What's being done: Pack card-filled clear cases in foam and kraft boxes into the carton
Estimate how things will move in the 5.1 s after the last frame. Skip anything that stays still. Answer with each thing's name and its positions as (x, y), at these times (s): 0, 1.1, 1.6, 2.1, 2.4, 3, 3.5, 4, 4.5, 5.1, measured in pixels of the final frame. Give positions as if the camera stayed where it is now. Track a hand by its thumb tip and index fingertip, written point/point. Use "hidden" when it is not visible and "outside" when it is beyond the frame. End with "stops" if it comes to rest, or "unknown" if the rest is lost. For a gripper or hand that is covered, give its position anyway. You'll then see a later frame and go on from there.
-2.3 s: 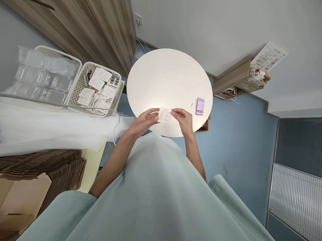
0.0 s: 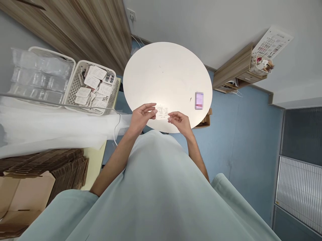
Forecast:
small white card with pink press-on nails: (162, 113) (171, 112) (161, 112) (146, 111) stops
clear hinged plastic case: (22, 58) (22, 58) (22, 58) (22, 58) (22, 58) (22, 58) (22, 58) (15, 55) (76, 72) (148, 110)
left hand: (159, 110)/(156, 105) (169, 109)/(175, 115) (158, 109)/(167, 113) (135, 108)/(138, 111) (115, 105)/(118, 106) (61, 92)/(57, 88) (7, 41)/(7, 49) (5, 35)/(17, 49) (78, 72)/(67, 60) (150, 119)/(147, 98)
right hand: (167, 118)/(168, 115) (179, 109)/(176, 109) (163, 115)/(160, 103) (144, 114)/(142, 104) (145, 116)/(145, 104) (106, 105)/(107, 90) (94, 105)/(95, 88) (104, 107)/(106, 93) (104, 101)/(112, 88) (146, 117)/(149, 98)

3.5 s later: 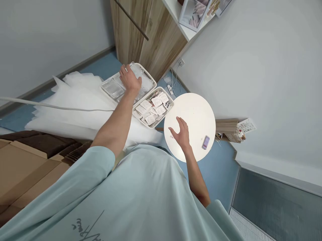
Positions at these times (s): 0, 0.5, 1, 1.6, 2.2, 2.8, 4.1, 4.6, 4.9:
small white card with pink press-on nails: (172, 136) (172, 136) (172, 136) (172, 136) (172, 136) (172, 136) (174, 136) (173, 137) (183, 141)
clear hinged plastic case: (133, 69) (134, 70) (170, 103) (197, 144) (203, 154) (199, 150) (172, 137) (170, 137) (180, 137)
left hand: (146, 70)/(134, 67) (146, 66)/(136, 68) (176, 107)/(168, 94) (200, 153)/(197, 136) (207, 162)/(203, 150) (201, 145)/(196, 143) (173, 135)/(169, 137) (171, 135)/(167, 138) (181, 134)/(177, 136)
right hand: (170, 127)/(175, 117) (172, 130)/(176, 121) (180, 129)/(183, 121) (199, 150)/(198, 137) (206, 159)/(202, 147) (208, 156)/(200, 147) (174, 139)/(176, 134) (175, 140)/(176, 137) (186, 143)/(185, 141)

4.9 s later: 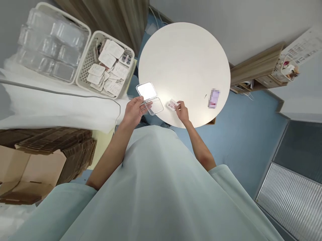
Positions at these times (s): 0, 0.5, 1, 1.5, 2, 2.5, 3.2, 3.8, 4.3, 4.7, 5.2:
small white card with pink press-on nails: (173, 105) (193, 106) (185, 110) (180, 111) (177, 112) (176, 113) (178, 119) (182, 118) (185, 114) (183, 113) (170, 108)
clear hinged plastic case: (150, 99) (181, 102) (187, 104) (184, 105) (181, 105) (179, 106) (181, 113) (186, 113) (187, 114) (184, 114) (171, 108)
left hand: (145, 94)/(144, 99) (176, 95)/(172, 99) (180, 96)/(177, 100) (179, 97)/(175, 100) (177, 97)/(174, 100) (175, 98)/(172, 102) (177, 107)/(175, 108) (177, 113)/(176, 108) (180, 108)/(178, 106) (180, 110)/(177, 104) (167, 112)/(162, 107)
right hand: (176, 106)/(176, 103) (197, 107)/(197, 105) (190, 109)/(187, 109) (184, 110)/(181, 110) (181, 110)/(178, 110) (180, 109)/(179, 111) (187, 96)/(183, 96) (194, 102)/(190, 100) (187, 121)/(190, 110) (184, 119)/(185, 109) (171, 113)/(173, 106)

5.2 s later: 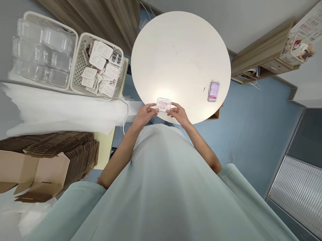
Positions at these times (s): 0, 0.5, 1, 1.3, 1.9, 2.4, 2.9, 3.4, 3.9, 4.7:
small white card with pink press-on nails: (164, 104) (156, 102) (155, 104) (155, 104) (150, 102) (154, 102) stops
clear hinged plastic case: (164, 104) (156, 102) (155, 104) (155, 104) (150, 102) (154, 102) stops
white foam wrap sheet: hidden hidden hidden hidden hidden (94, 108) (96, 113) (74, 106) (149, 81) (187, 91)
left hand: (161, 109)/(157, 105) (152, 105)/(150, 102) (152, 107)/(151, 103) (150, 108)/(149, 103) (116, 112)/(114, 107) (100, 110)/(88, 106) (89, 116)/(94, 110) (95, 107)/(83, 104) (157, 91)/(154, 81) (179, 97)/(182, 91)
right hand: (165, 110)/(168, 103) (157, 106)/(160, 104) (158, 107)/(158, 106) (158, 107)/(159, 106) (139, 106)/(139, 104) (110, 111)/(110, 110) (99, 113)/(99, 107) (95, 101)/(103, 101) (165, 102)/(170, 101) (189, 95)/(189, 99)

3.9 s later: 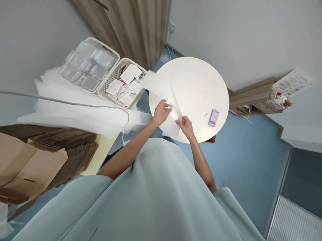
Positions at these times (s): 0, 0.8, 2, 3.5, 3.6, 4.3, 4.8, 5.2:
small white card with pink press-on nails: (162, 117) (162, 117) (162, 117) (163, 118) (162, 119) (179, 126) stops
clear hinged plastic case: (162, 117) (162, 117) (162, 117) (162, 118) (162, 119) (178, 126) stops
white foam wrap sheet: (165, 100) (192, 113) (188, 114) hidden (186, 114) (187, 114) stops
left hand: (170, 109)/(169, 101) (185, 118)/(189, 113) (182, 120)/(182, 121) (163, 123)/(165, 115) (160, 124)/(164, 116) (175, 130)/(179, 124) stops
right hand: (176, 120)/(179, 119) (194, 117)/(193, 121) (184, 119)/(184, 119) unknown

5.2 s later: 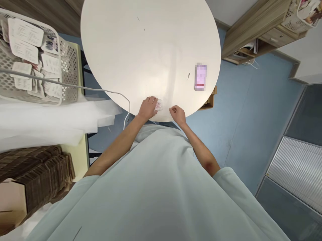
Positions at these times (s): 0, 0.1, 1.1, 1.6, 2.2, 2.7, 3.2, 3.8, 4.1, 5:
white foam wrap sheet: (164, 83) (162, 82) (154, 83) (152, 82) (152, 82) (150, 81) (148, 78) (147, 76) (148, 78) (151, 85)
left hand: (156, 111)/(159, 100) (157, 111)/(158, 99) (147, 104)/(148, 105) (147, 103)/(145, 100) (157, 115)/(159, 103) (155, 115)/(158, 103) (152, 102)/(150, 100) (148, 95)/(145, 91) (150, 95)/(152, 88) (150, 102)/(150, 102)
right hand: (170, 108)/(170, 111) (163, 109)/(164, 112) (159, 107)/(161, 107) (157, 105)/(159, 108) (159, 104)/(161, 107) (165, 106)/(156, 102) (158, 98)/(158, 98) (156, 93)/(155, 89) (156, 99)/(151, 90) (159, 98)/(159, 100)

